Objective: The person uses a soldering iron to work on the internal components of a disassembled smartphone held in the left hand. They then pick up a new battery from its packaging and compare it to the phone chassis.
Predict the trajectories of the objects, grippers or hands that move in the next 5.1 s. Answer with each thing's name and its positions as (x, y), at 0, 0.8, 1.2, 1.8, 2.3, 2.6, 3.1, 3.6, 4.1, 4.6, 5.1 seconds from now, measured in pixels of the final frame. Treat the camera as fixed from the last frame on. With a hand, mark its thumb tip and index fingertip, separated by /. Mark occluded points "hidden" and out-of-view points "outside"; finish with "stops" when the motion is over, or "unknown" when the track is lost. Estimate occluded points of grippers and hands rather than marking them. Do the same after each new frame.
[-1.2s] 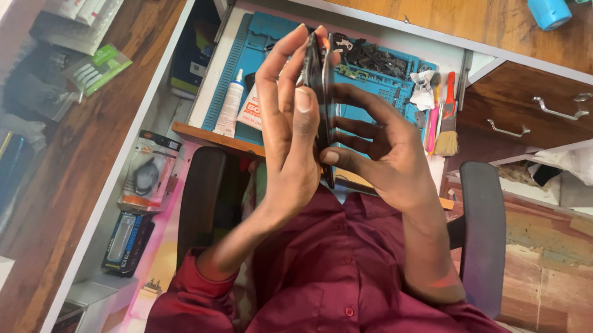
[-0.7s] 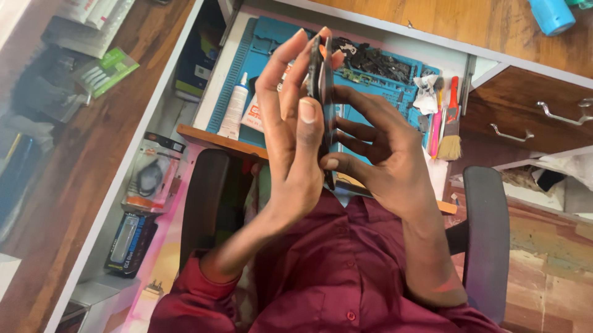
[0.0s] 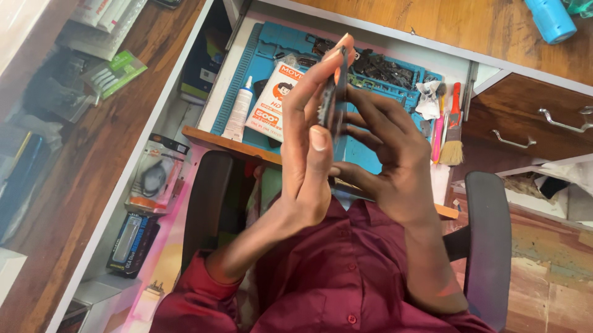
disassembled smartphone with black MOVIQ screen: (335, 111) (334, 112) (321, 109) (316, 106) (326, 111) (332, 116) (345, 123) (309, 127) (302, 132) (298, 134) (295, 134)
left hand: (322, 136)/(327, 69) (327, 99)/(321, 71) (278, 83)/(275, 58) (268, 71)/(274, 50) (294, 87)/(287, 62) (310, 92)/(313, 72) (332, 97)/(331, 67) (346, 127)/(314, 87) (320, 132)/(319, 97) (317, 132)/(317, 102) (316, 130)/(311, 99)
right hand: (325, 172)/(350, 90) (316, 154)/(373, 89) (377, 164)/(400, 102) (378, 160)/(376, 141) (383, 161)/(381, 142) (372, 169)/(376, 146) (367, 169)/(377, 147) (352, 165)/(356, 150) (336, 189)/(353, 164) (334, 190)/(347, 172) (334, 184)/(343, 170)

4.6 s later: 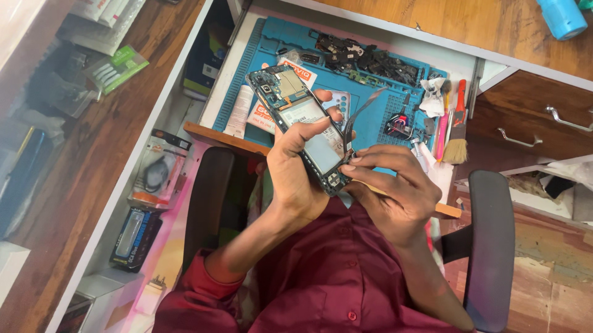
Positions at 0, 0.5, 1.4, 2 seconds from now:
disassembled smartphone with black MOVIQ screen: (301, 128) (298, 128) (290, 124) (288, 125)
left hand: (320, 125)/(321, 95) (319, 124)/(315, 92) (315, 117)/(299, 90) (312, 119)/(297, 89)
right hand: (338, 184)/(350, 167) (337, 178)/(346, 164) (333, 174)/(338, 158) (333, 173)/(338, 158)

